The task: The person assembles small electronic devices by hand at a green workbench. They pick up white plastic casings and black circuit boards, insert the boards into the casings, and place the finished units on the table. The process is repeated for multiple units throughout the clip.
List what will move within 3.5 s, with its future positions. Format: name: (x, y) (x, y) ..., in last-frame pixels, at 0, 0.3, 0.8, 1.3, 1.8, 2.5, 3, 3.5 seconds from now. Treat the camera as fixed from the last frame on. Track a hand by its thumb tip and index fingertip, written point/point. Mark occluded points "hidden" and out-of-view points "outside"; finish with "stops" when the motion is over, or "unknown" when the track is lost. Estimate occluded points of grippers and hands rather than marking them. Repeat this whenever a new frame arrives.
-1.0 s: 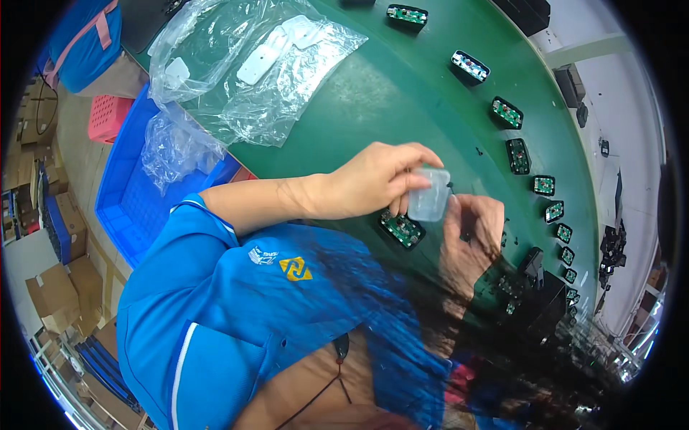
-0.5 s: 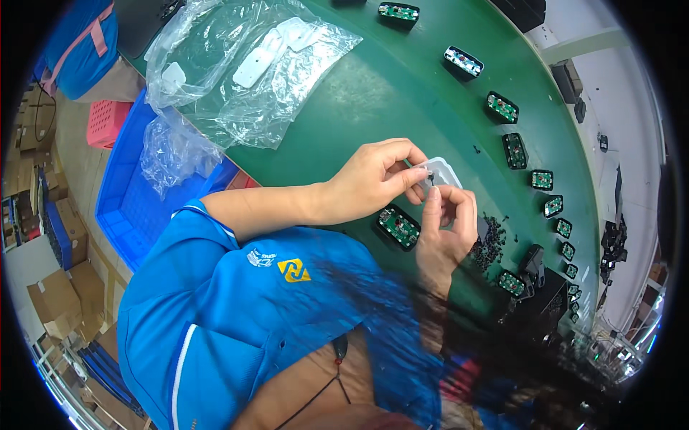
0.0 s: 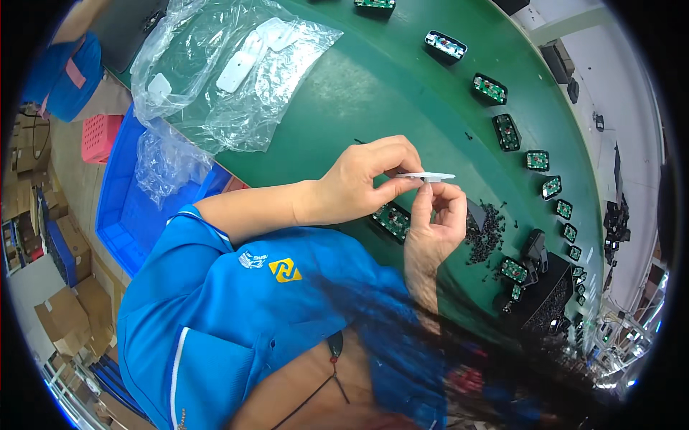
translucent white plastic cover: (426, 176) (424, 172) (420, 177) (388, 112) (382, 130) (368, 112) stops
black casing with circuit board: (375, 5) (375, 5) (375, 5) (375, 5) (371, 1) (419, 173) (416, 177) (401, 169)
small black peg: (425, 180) (420, 172) (399, 132) (380, 99) (369, 113) stops
left hand: (411, 184)/(416, 175) (413, 171)/(409, 169) (414, 178)/(409, 176) (372, 90)/(376, 90) (374, 103)/(372, 92) (407, 151)/(410, 194) (409, 219)/(420, 144) (397, 182)/(404, 137)
right hand: (421, 184)/(426, 189) (431, 181)/(448, 181) (417, 183)/(432, 182) (421, 99)/(438, 82) (370, 11)/outside (413, 214)/(415, 181) (428, 182)/(444, 177) (410, 178)/(418, 166)

